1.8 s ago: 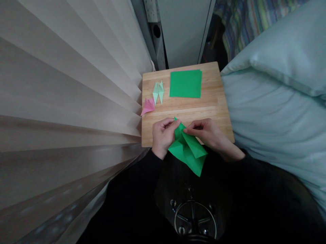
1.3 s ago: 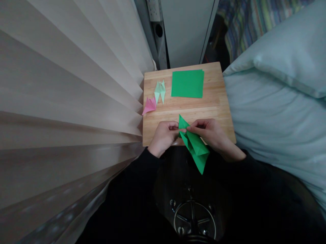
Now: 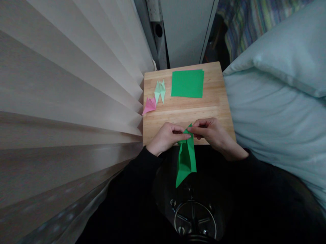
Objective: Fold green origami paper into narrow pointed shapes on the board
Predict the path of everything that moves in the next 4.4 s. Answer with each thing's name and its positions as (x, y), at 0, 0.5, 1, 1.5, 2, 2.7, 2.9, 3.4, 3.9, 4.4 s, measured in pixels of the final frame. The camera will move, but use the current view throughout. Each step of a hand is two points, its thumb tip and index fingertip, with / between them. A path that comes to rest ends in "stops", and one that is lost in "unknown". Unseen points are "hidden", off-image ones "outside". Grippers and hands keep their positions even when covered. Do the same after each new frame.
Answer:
creased green origami paper: (186, 156) (187, 155) (189, 155) (192, 157) (194, 154) (188, 148) (191, 146) (189, 142) (191, 140) (191, 143)
left hand: (193, 136)/(189, 141) (192, 133)/(190, 138) (194, 133)/(189, 137) (192, 126)/(187, 129) (189, 118)/(185, 126) (189, 122)/(183, 128) (191, 127)/(186, 131) (190, 125)/(184, 127) (188, 126)/(184, 129) (190, 128)/(186, 130)

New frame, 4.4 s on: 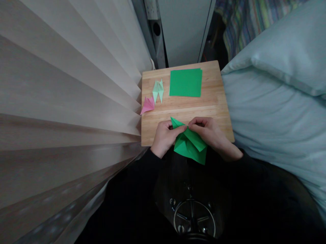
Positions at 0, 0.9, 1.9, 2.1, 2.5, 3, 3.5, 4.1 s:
creased green origami paper: (190, 142) (190, 134) (198, 133) (195, 138) (197, 142) (197, 148) (185, 117) (185, 115)
left hand: (188, 127)/(184, 130) (178, 130)/(181, 122) (187, 125)/(192, 131) (195, 128)/(185, 126) (200, 133)/(194, 136) (199, 136)/(193, 136) (182, 124)/(177, 114) (185, 122)/(180, 113)
right hand: (188, 126)/(189, 130) (193, 116)/(197, 123) (201, 107)/(204, 115) (194, 113)/(201, 122) (196, 110)/(205, 122) (193, 114)/(195, 123) (183, 128)/(185, 119) (188, 124)/(188, 125)

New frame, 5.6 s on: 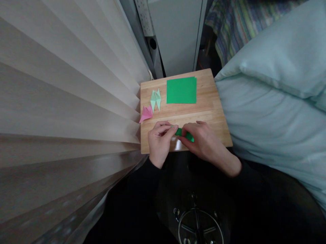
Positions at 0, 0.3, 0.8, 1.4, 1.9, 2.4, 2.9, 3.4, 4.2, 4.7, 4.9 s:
creased green origami paper: (182, 134) (181, 135) (186, 138) (186, 139) (187, 142) (185, 140) (183, 137) (185, 140) (189, 146) (191, 147) (192, 148)
left hand: (177, 126)/(177, 129) (170, 121)/(176, 122) (182, 139)/(182, 139) (183, 136)/(177, 136) (185, 137)/(176, 139) (181, 128)/(175, 126) (175, 124)/(173, 127) (172, 121)/(173, 126) (178, 126)/(176, 131) (184, 130)/(181, 133) (184, 130)/(182, 132)
right hand: (180, 138)/(183, 139) (182, 136)/(182, 139) (186, 140)/(186, 142) (186, 136)/(189, 141) (185, 138)/(191, 144) (181, 134)/(181, 139) (181, 134)/(182, 139) (181, 136)/(181, 141) (180, 136)/(181, 139) (181, 136)/(183, 137) (180, 138)/(183, 137)

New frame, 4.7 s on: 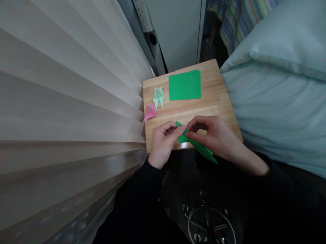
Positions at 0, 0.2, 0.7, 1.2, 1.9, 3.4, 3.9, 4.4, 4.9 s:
creased green origami paper: (197, 144) (198, 146) (198, 146) (198, 145) (195, 148) (195, 149) (196, 144) (192, 139) (194, 138)
left hand: (188, 127)/(185, 131) (188, 128)/(186, 130) (184, 126)/(181, 129) (185, 127)/(182, 130) (184, 125)/(182, 130) (184, 129)/(177, 136) (186, 134)/(185, 132) (186, 136)/(187, 134) (191, 139)/(191, 134)
right hand: (185, 134)/(188, 135) (184, 136)/(188, 134) (182, 139)/(188, 136) (181, 139)/(189, 134) (181, 137)/(185, 137) (181, 142)/(187, 146) (192, 142)/(197, 137) (195, 136)/(199, 138) (196, 135)/(200, 137)

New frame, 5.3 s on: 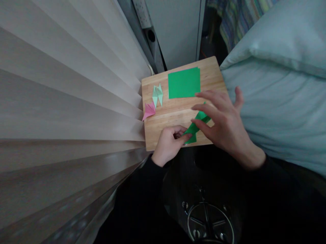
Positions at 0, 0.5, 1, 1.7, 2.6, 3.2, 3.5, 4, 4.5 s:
creased green origami paper: (196, 125) (184, 116) (190, 113) (183, 116) (183, 116) (182, 116) (183, 115) (184, 116) (177, 113)
left hand: (193, 134)/(192, 137) (190, 124)/(187, 130) (192, 127)/(191, 131) (191, 124)/(193, 131) (192, 126)/(192, 132) (190, 125)/(190, 134) (189, 125)/(190, 131) (181, 124)/(179, 113) (172, 119)/(170, 114)
right hand: (197, 119)/(195, 117) (183, 126)/(185, 125) (184, 124)/(190, 127) (185, 124)/(187, 126) (187, 122)/(187, 122) (190, 118)/(188, 124) (190, 119)/(190, 124) (191, 121)/(190, 123) (191, 115)/(195, 108)

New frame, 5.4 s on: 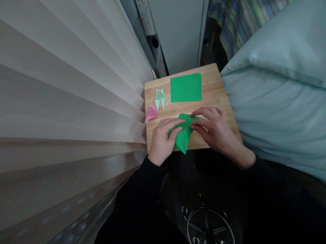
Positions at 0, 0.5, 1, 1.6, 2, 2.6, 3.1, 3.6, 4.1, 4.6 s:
creased green origami paper: (183, 131) (186, 144) (191, 160) (204, 177) (200, 162) (189, 131) (189, 145) (197, 149) (198, 148) (195, 146)
left hand: (181, 127)/(186, 122) (188, 138)/(194, 133) (190, 150)/(197, 146) (208, 167)/(204, 151) (199, 154)/(201, 140) (182, 129)/(190, 121) (190, 141)/(189, 125) (192, 136)/(188, 130) (190, 133)/(186, 123) (187, 129)/(177, 106)
right hand: (193, 124)/(191, 129) (192, 130)/(193, 133) (196, 142)/(196, 144) (205, 158)/(204, 154) (195, 132)/(199, 128) (193, 132)/(190, 124) (202, 142)/(202, 132) (200, 140)/(199, 124) (198, 136)/(202, 129) (201, 131)/(201, 124)

